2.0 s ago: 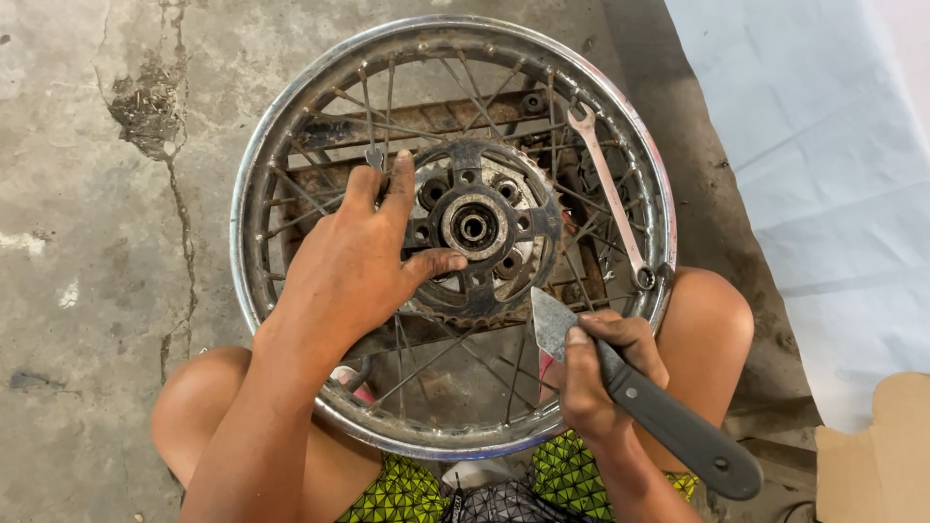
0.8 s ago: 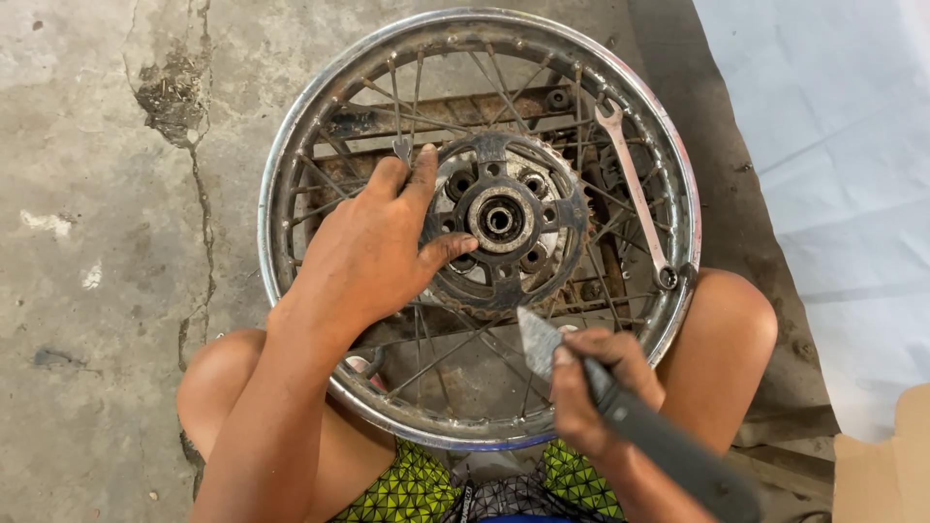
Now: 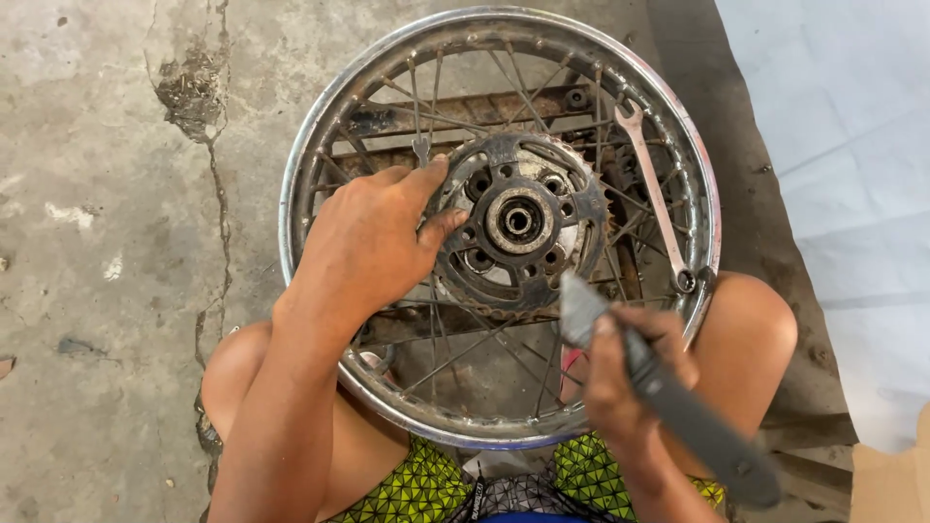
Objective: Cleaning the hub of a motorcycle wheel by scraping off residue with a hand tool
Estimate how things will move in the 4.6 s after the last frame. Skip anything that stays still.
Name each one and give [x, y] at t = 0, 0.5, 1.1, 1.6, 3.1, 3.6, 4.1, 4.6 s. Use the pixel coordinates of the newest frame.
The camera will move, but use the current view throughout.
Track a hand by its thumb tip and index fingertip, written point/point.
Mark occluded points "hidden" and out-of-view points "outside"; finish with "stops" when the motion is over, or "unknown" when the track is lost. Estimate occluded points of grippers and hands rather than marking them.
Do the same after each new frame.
black-handled metal scraper: [664, 392] [669, 385] [678, 278] [698, 263] [734, 347] [587, 416] [643, 349] [663, 330]
dark toothed sprocket: [519, 222] [522, 221] [523, 220] [535, 208] [516, 225] stops
left hand: [448, 216]/[439, 155] [426, 208]/[442, 162] [455, 186]/[446, 166] [449, 182]/[461, 156] [448, 195]/[438, 143] [451, 203]/[448, 141] stops
right hand: [609, 323]/[622, 317] [603, 323]/[615, 314] [630, 268]/[615, 246] [650, 265]/[635, 251] [684, 316]/[662, 272] [552, 375]/[547, 337] [609, 304]/[612, 274] [612, 321]/[610, 252]

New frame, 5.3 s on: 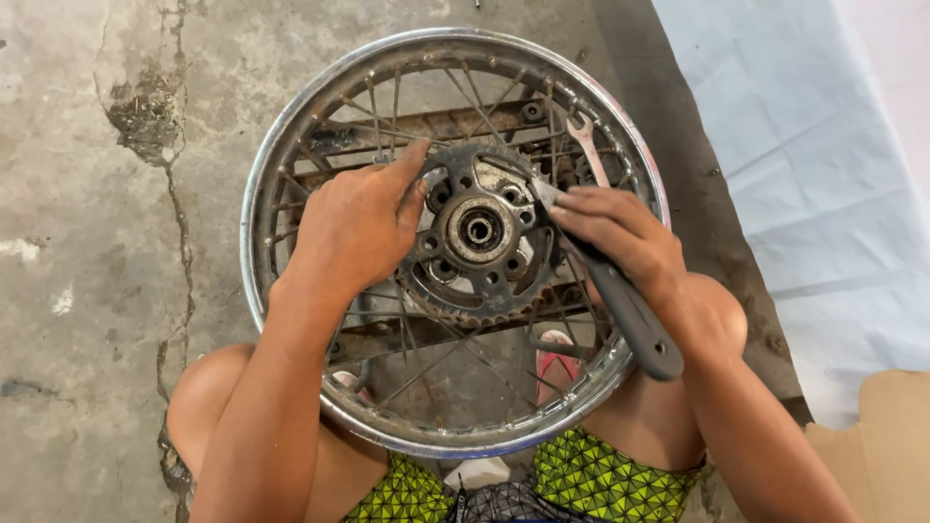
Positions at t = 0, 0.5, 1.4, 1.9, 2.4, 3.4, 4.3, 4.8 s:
black-handled metal scraper: [606, 279] [636, 274] [689, 311] [675, 309] [658, 324] [643, 365] [642, 360] [630, 377]
left hand: [415, 183]/[423, 145] [504, 263]/[445, 151] [469, 339]/[457, 167] [468, 335]/[460, 164] [466, 329]/[451, 166] [456, 326]/[434, 172] [433, 299]/[412, 174] [419, 291]/[412, 180]
right hand: [573, 297]/[553, 216] [579, 239]/[574, 213] [634, 289]/[631, 277] [617, 287]/[618, 273] [599, 303]/[595, 292] [582, 318]/[583, 305] [576, 316]/[576, 300] [571, 325]/[574, 309]

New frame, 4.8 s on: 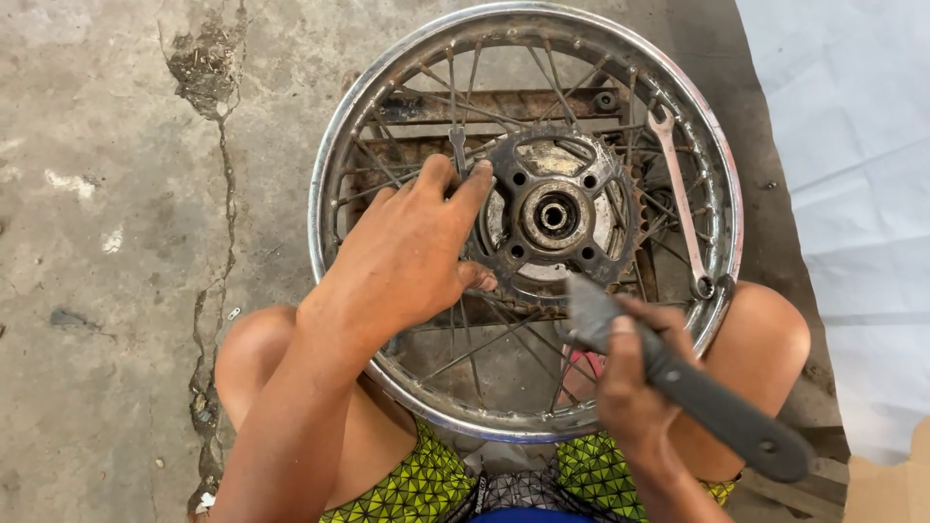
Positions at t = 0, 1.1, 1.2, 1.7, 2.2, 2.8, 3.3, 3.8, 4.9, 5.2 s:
black-handled metal scraper: [680, 381] [750, 344] [786, 363] [678, 320] [812, 335] [754, 225] [793, 320] [739, 295] [689, 370] [681, 361]
dark toothed sprocket: [554, 216] [581, 193] [624, 164] [576, 219] [641, 214] [552, 215] [550, 214] [554, 212] stops
left hand: [469, 272]/[475, 158] [490, 167]/[504, 147] [508, 159]/[507, 111] [494, 156]/[500, 169] [527, 188]/[538, 155] [474, 188]/[467, 200] [476, 191]/[449, 198] [484, 189]/[484, 121] [485, 191]/[486, 127] [484, 187]/[472, 146]
right hand: [619, 322]/[624, 306] [681, 300]/[663, 275] [697, 309]/[696, 267] [652, 260]/[652, 253] [741, 286]/[741, 261] [742, 222]/[666, 229] [712, 298]/[724, 272] [689, 298]/[688, 265] [637, 340]/[661, 336] [635, 330]/[656, 327]

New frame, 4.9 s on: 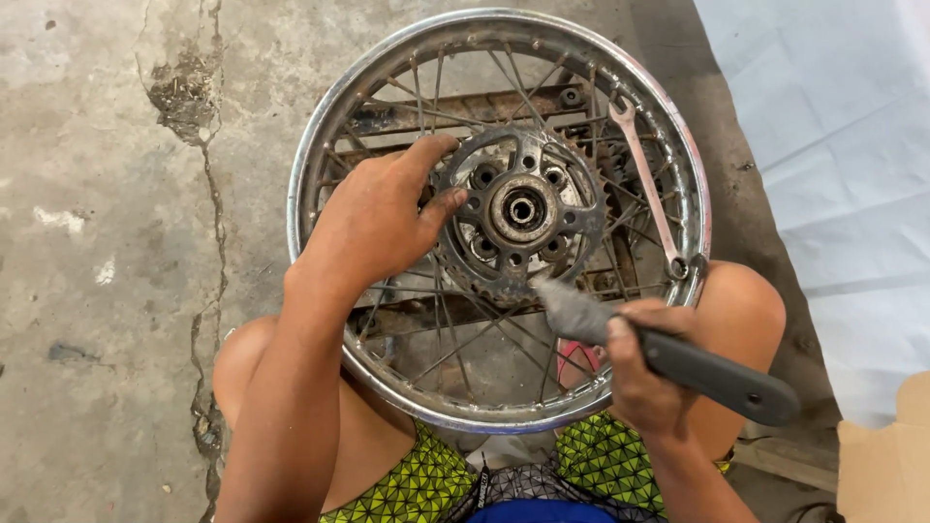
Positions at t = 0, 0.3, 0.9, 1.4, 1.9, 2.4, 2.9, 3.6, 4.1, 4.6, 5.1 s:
black-handled metal scraper: [664, 353] [657, 344] [629, 380] [606, 356] [719, 299] [665, 170] [631, 208] [614, 184] outside [633, 219] [709, 188]
dark toothed sprocket: [522, 211] [519, 208] [521, 210] [523, 211] [527, 204] [516, 195] [505, 197] [521, 209] [813, 126] [587, 220] [634, 205]
left hand: [450, 198]/[445, 137] [449, 194]/[434, 156] [446, 189]/[429, 164] [448, 184]/[431, 164] [445, 177]/[440, 156] [445, 162]/[433, 140] [451, 156]/[453, 130] [447, 185]/[445, 180] [593, 168]/[575, 94] [463, 273]/[455, 207] [517, 264]/[503, 187]
right hand: [613, 328]/[634, 322] [612, 319]/[631, 314] [576, 351]/[594, 350] [566, 354]/[563, 342] [640, 269]/[662, 244] [599, 146]/[599, 127] [606, 199]/[572, 181] [604, 218]/[599, 245] [873, 153]/[904, 137] [610, 226]/[612, 243] [616, 218]/[614, 230]

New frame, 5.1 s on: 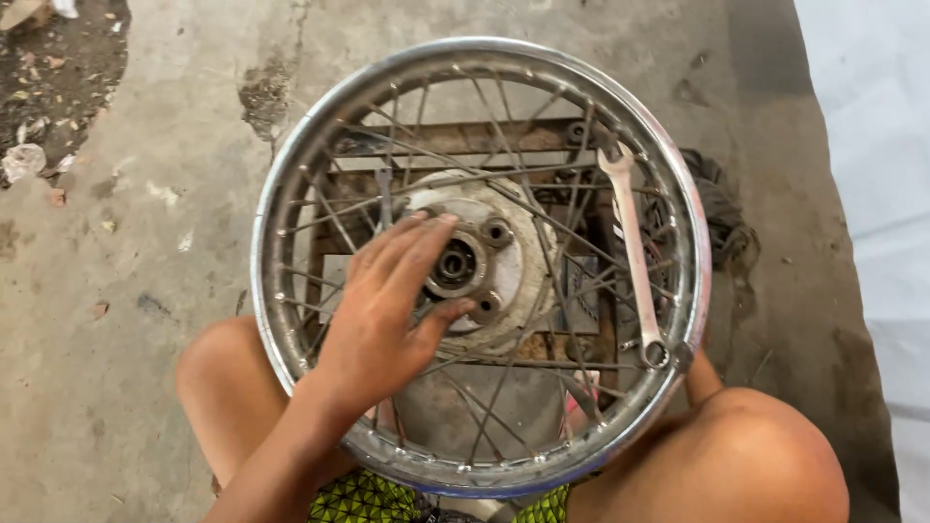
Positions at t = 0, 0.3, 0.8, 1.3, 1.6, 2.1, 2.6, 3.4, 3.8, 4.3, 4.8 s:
black-handled metal scraper: [796, 236] [889, 216] [588, 183] [615, 278] [631, 344] [607, 399] [561, 345] [571, 379] [556, 363] [571, 385] [576, 383]
dark toothed sprocket: [683, 244] [724, 239] [724, 239] [724, 239] [724, 239] hidden hidden hidden hidden hidden hidden
left hand: [468, 303]/[451, 222] [472, 306]/[459, 221] [483, 314]/[451, 163] [496, 306]/[446, 187] [500, 302]/[454, 188] [490, 292]/[475, 193] [483, 296]/[472, 181] [495, 299]/[487, 198] [491, 294]/[484, 199] [491, 293]/[486, 200] [480, 327]/[488, 199]
right hand: [685, 250]/[682, 263] [923, 195]/[891, 184] [528, 197]/[547, 160] [584, 268]/[595, 246] [603, 330]/[620, 306] [568, 389]/[587, 366] [545, 368]/[530, 334] [545, 417]/[539, 356] [535, 377]/[531, 343] [549, 369]/[540, 345] [551, 380]/[546, 335]

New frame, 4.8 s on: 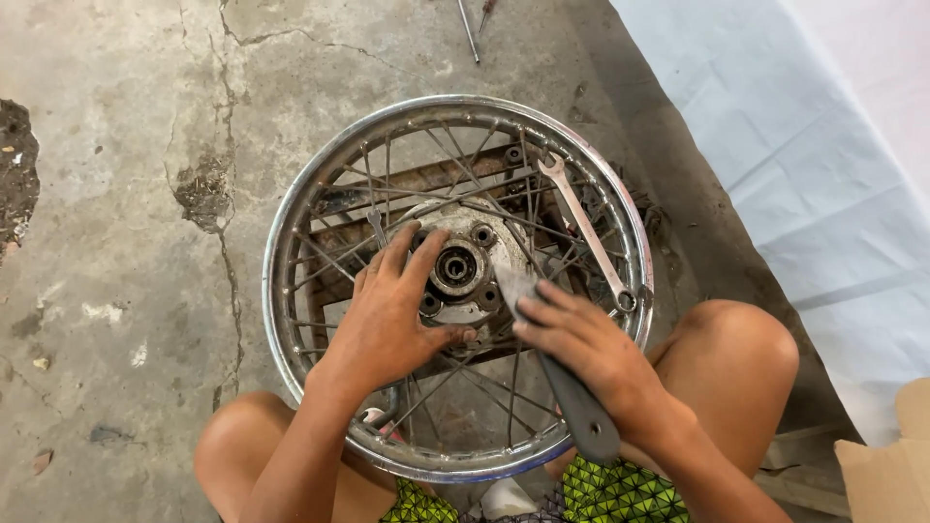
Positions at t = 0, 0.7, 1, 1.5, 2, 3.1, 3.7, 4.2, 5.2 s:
black-handled metal scraper: [554, 360] [568, 334] [578, 259] [648, 243] [583, 256] [573, 303] [568, 302] [569, 309] [558, 310]
left hand: [463, 340]/[445, 230] [468, 344]/[445, 234] [483, 331]/[447, 215] [477, 317]/[440, 232] [476, 320]/[442, 227] [469, 341]/[439, 223] stops
right hand: [533, 365]/[519, 326] [545, 347]/[526, 296] [550, 284]/[514, 244] [671, 296]/[616, 190] [638, 303]/[568, 220] [567, 306]/[545, 290] [522, 291]/[548, 288] [522, 302]/[548, 300] [509, 306]/[531, 297]

